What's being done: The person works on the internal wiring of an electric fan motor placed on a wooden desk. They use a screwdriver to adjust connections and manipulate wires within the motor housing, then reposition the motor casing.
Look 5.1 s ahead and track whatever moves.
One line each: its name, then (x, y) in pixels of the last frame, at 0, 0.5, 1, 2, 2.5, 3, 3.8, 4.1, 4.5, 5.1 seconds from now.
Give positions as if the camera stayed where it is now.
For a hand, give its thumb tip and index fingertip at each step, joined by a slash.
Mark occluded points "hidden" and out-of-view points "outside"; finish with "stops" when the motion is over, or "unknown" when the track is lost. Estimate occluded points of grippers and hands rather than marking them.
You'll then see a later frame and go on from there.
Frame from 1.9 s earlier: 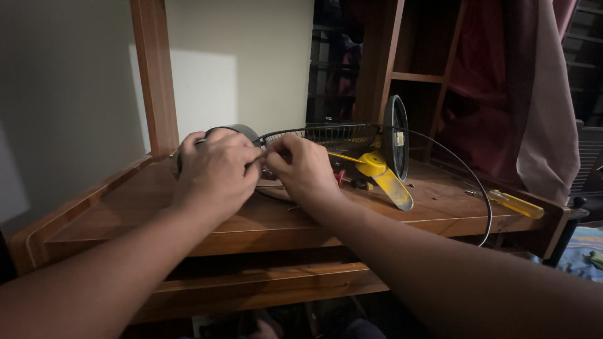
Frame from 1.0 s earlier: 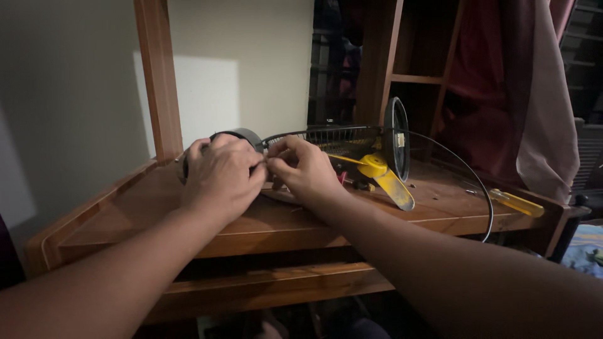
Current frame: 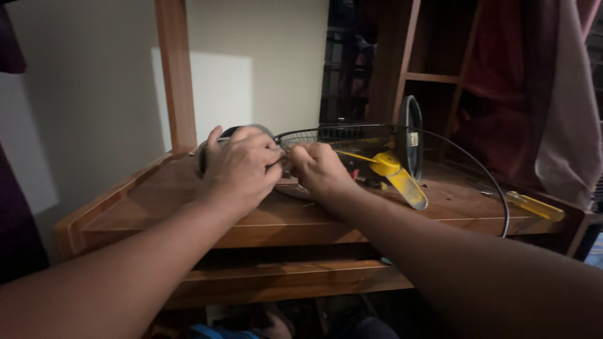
metal fan motor with yellow wire: (215, 160) (213, 163) (213, 161) (214, 159) (212, 162) (214, 161) (230, 166) (230, 166) (230, 167) (231, 175)
black fan motor casing with stand: (251, 139) (251, 139) (251, 139) (251, 139) (251, 139) (251, 139) (258, 146) (257, 147) (259, 142) (266, 144)
left hand: (279, 163)/(279, 163) (273, 157)/(274, 161) (273, 166)/(276, 168) (274, 160)/(278, 161) (285, 157)/(280, 161) (280, 158)/(278, 161) (267, 130)/(240, 128) (267, 135)/(245, 137) (263, 133)/(247, 136) (257, 145)/(245, 139)
right hand: (294, 149)/(290, 170) (285, 159)/(287, 153) (287, 156)/(290, 164) (284, 154)/(288, 158) (296, 150)/(290, 169) (287, 158)/(287, 167) (300, 147)/(296, 158) (294, 152)/(292, 160) (281, 148)/(281, 162) (277, 125)/(282, 148)

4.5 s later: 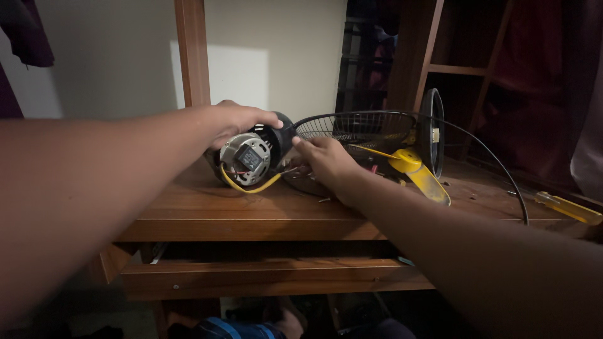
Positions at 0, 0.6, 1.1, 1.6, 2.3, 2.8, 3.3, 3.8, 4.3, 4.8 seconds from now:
metal fan motor with yellow wire: (244, 160) (245, 168) (242, 165) (232, 148) (239, 150) (221, 144) (222, 143) (233, 152) (240, 155) (240, 154)
black fan motor casing with stand: (274, 135) (280, 137) (282, 137) (291, 133) (292, 139) (295, 142) (287, 137) (280, 136) (276, 132) (270, 139)
left hand: (278, 124)/(262, 128) (271, 136)/(260, 131) (264, 212)/(245, 123) (247, 160)/(224, 140) (264, 157)/(255, 148) (234, 138)/(218, 136) (241, 132)/(223, 134) (258, 154)/(220, 132) (265, 163)/(226, 135) (265, 164)/(224, 130)
right hand: (296, 141)/(296, 155) (292, 116)/(297, 141) (300, 113)/(302, 139) (305, 117)/(323, 129) (302, 122)/(306, 138) (304, 123)/(329, 135) (289, 131)/(345, 149) (283, 148)/(321, 147) (320, 106)/(275, 154) (316, 167)/(313, 170)

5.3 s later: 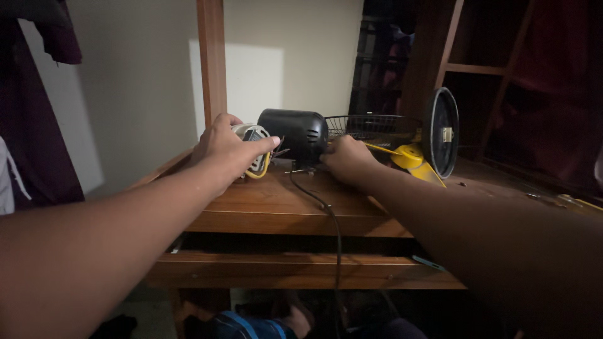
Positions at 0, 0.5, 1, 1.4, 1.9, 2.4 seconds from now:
small brownish wire sleeve piece: hidden hidden (327, 140) (300, 122) (276, 123) (279, 133)
left hand: (276, 145)/(239, 130) (278, 142)/(239, 127) (262, 118)/(229, 121) (256, 120)/(236, 128) (265, 111)/(243, 126) (270, 141)/(249, 126)
right hand: (322, 159)/(327, 161) (334, 157)/(336, 161) (334, 135)/(340, 138) (314, 128)/(324, 127) (282, 144)/(288, 138) (287, 132)/(295, 125)

